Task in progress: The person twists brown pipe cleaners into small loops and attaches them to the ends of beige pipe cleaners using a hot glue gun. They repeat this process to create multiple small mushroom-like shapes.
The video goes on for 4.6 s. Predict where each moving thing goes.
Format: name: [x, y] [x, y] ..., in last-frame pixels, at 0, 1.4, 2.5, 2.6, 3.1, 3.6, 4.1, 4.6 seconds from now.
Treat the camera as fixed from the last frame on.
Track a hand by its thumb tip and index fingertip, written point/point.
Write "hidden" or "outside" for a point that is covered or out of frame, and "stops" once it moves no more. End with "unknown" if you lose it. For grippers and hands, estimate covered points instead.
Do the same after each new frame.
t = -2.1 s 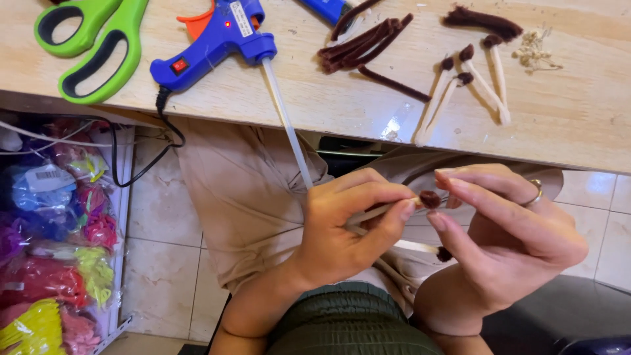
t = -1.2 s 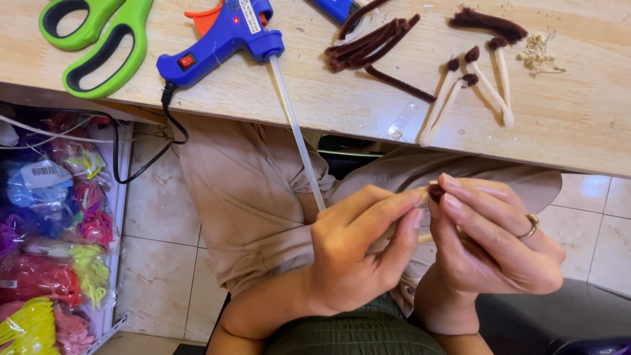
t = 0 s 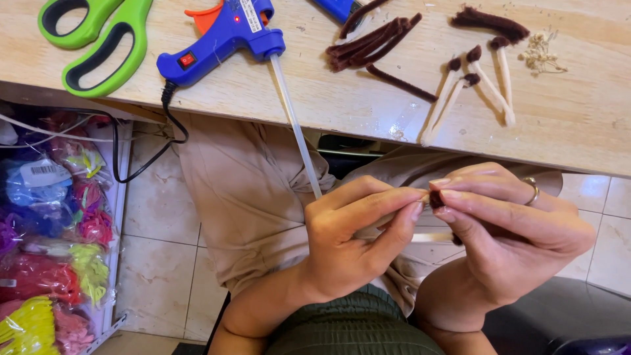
beige V-shaped pipe cleaner with brown tips: [419, 238] [392, 237] [427, 232] [427, 232] [429, 230] [404, 141] [427, 104] [376, 73]
left hand: [416, 203]/[420, 195] [401, 190]/[414, 179] [431, 197]/[436, 190] [432, 199]/[438, 191] [436, 198]/[441, 189] [423, 89]/[428, 59] [433, 81]/[423, 35] [380, 43]/[369, 7]
right hand: [437, 206]/[449, 194] [618, 242]/[606, 261] [446, 201]/[457, 187] [450, 198]/[457, 187] [447, 190]/[459, 187] [541, 193]/[548, 190] [505, 179]/[480, 194] [422, 162]/[420, 179]

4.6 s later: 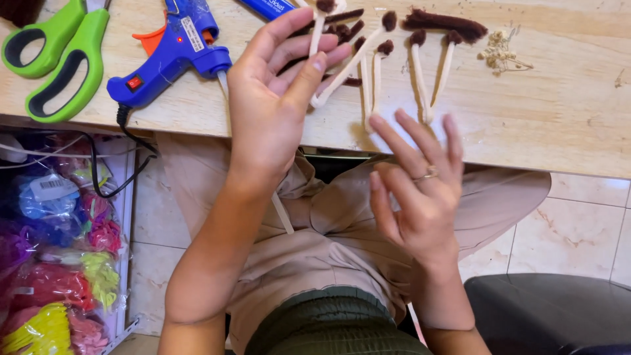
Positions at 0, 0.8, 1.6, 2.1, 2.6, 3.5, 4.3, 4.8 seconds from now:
beige V-shaped pipe cleaner with brown tips: [333, 81] [383, 81] [380, 97] stops
beige V-shaped pipe cleaner with brown tips: [372, 85] [448, 89] [443, 94] stops
beige V-shaped pipe cleaner with brown tips: [432, 77] [479, 88] [470, 84] stops
short brown pipe cleaner: [350, 82] hidden [320, 73] [322, 170] [331, 187] [328, 222] [305, 164] [294, 178]
left hand: [322, 53]/[310, 17] [383, 89]/[352, 29] [298, 87]/[283, 89] [295, 172]/[289, 177] [326, 200]/[325, 183] [325, 224]/[323, 212] [311, 180]/[312, 174] [305, 191]/[308, 187]
right hand: [374, 172]/[378, 187] [441, 167]/[435, 179] [393, 187]/[398, 188] [361, 174]/[351, 149] [330, 228]/[342, 217] [364, 229]/[368, 224] [341, 189]/[345, 189] [344, 190]/[347, 183]

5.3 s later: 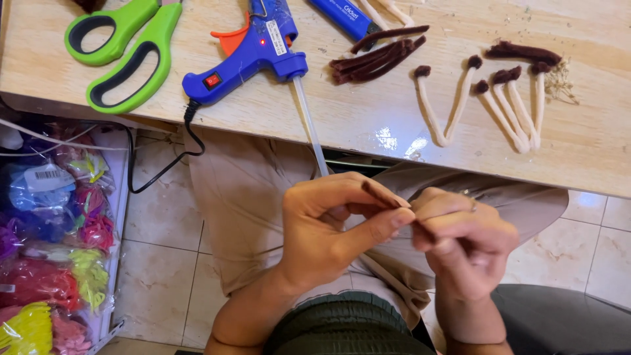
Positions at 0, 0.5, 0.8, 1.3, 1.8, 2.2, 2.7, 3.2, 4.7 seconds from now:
short brown pipe cleaner: [392, 201] [435, 204] [405, 205] [395, 204] [404, 234] [401, 250] [401, 228] [413, 230] [418, 235]
left hand: [410, 216]/[404, 207] [220, 101]/[201, 78] [209, 94]/[203, 78] [362, 203]/[362, 180] [391, 228]/[386, 240] [398, 253]/[394, 261] [382, 226]/[390, 231] [404, 239]/[407, 238] [405, 239]/[414, 230]
right hand: [435, 240]/[420, 240] [474, 220]/[459, 216] [447, 218]/[433, 217] [427, 212]/[411, 223] [416, 235]/[407, 232] [408, 259]/[410, 243] [418, 220]/[405, 226] [414, 225]/[420, 214] [417, 232]/[420, 228]

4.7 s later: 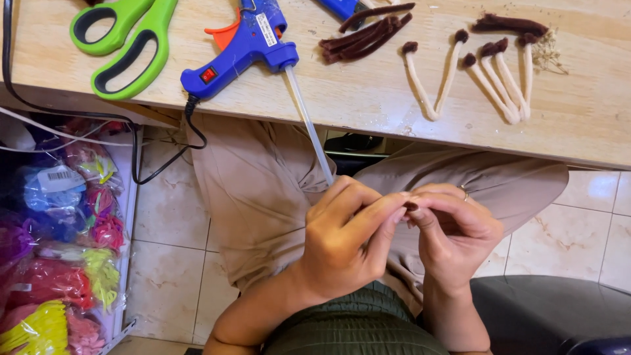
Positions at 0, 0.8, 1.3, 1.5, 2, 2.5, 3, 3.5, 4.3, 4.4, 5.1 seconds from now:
short brown pipe cleaner: [410, 206] [406, 196] [411, 210] [407, 201] [398, 184] [408, 199] [410, 194] [413, 190] [399, 184] [395, 179] [406, 191]
left hand: [396, 206]/[404, 197] [395, 200]/[400, 199] [400, 206]/[404, 202] [396, 207]/[402, 198] [386, 191]/[390, 197] [397, 207]/[399, 209] [398, 207]/[401, 208] [396, 199]/[397, 204] [391, 179]/[393, 184] [387, 174]/[388, 181] [397, 176]/[401, 181]
right hand: [411, 207]/[414, 203] [417, 196]/[417, 199] [407, 215]/[415, 197] [406, 200]/[413, 195] [409, 183]/[410, 185] [416, 188]/[417, 185] [419, 199]/[401, 191] [414, 190]/[421, 190] [406, 182]/[404, 186] [406, 178]/[399, 183] [412, 205]/[414, 202]

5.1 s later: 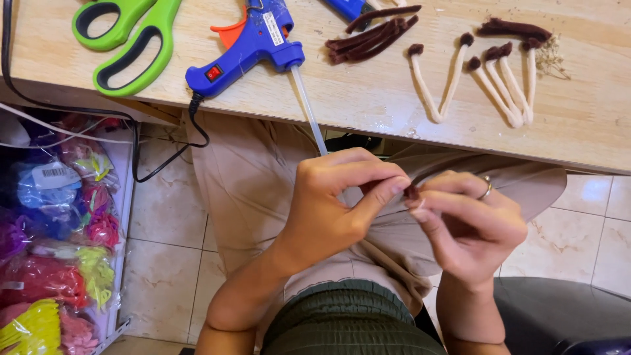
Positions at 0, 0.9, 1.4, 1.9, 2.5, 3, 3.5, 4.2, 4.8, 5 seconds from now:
short brown pipe cleaner: [411, 193] [406, 191] [407, 186] [416, 193] [411, 199] [420, 194] [415, 186] [407, 200] [400, 171] [407, 146]
left hand: [403, 178]/[407, 183] [404, 179]/[401, 179] [401, 175]/[400, 182] [405, 191]/[403, 196] [404, 193]/[406, 198] [403, 198]/[409, 191] [403, 189]/[404, 183] [395, 206]/[404, 197] [398, 179]/[400, 171] [407, 152]/[404, 151]
right hand: [416, 207]/[418, 204] [406, 195]/[408, 184] [402, 185]/[411, 172] [413, 195]/[420, 188] [413, 200]/[408, 186] [413, 194]/[420, 186] [417, 200]/[407, 192] [407, 201]/[419, 193] [405, 175]/[403, 172] [417, 150]/[409, 148]

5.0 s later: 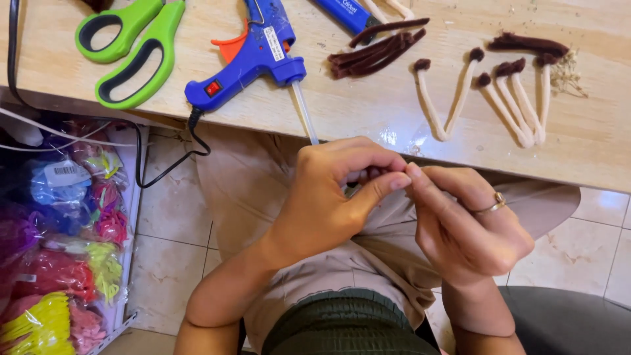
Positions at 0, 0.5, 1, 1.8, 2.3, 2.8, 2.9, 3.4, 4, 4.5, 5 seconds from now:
beige V-shaped pipe cleaner with brown tips: [445, 106] [463, 81] [464, 86] stops
short brown pipe cleaner: [407, 173] [390, 97] stops
short brown pipe cleaner: [388, 26] [388, 26] [396, 24] [469, 81] [454, 84] [401, 211] [402, 207] [406, 205] [407, 192] [399, 178] [404, 149]
left hand: [408, 177]/[405, 174] [378, 102]/[387, 94] [363, 46]/[345, 55] [429, 112]/[424, 119] [403, 122]/[404, 123] [367, 217]/[370, 219] [384, 216]/[395, 194] [395, 207]/[396, 210] [400, 196]/[398, 196] [391, 176]/[393, 178] [391, 142]/[393, 150]
right hand: [418, 175]/[410, 172] [410, 129]/[414, 117] [433, 125]/[436, 130] [529, 218]/[540, 223] [553, 265]/[552, 275] [438, 203]/[441, 202] [437, 204]/[437, 205] [405, 211]/[414, 209] [410, 201]/[428, 186] [404, 181]/[412, 174] [411, 157]/[412, 148]

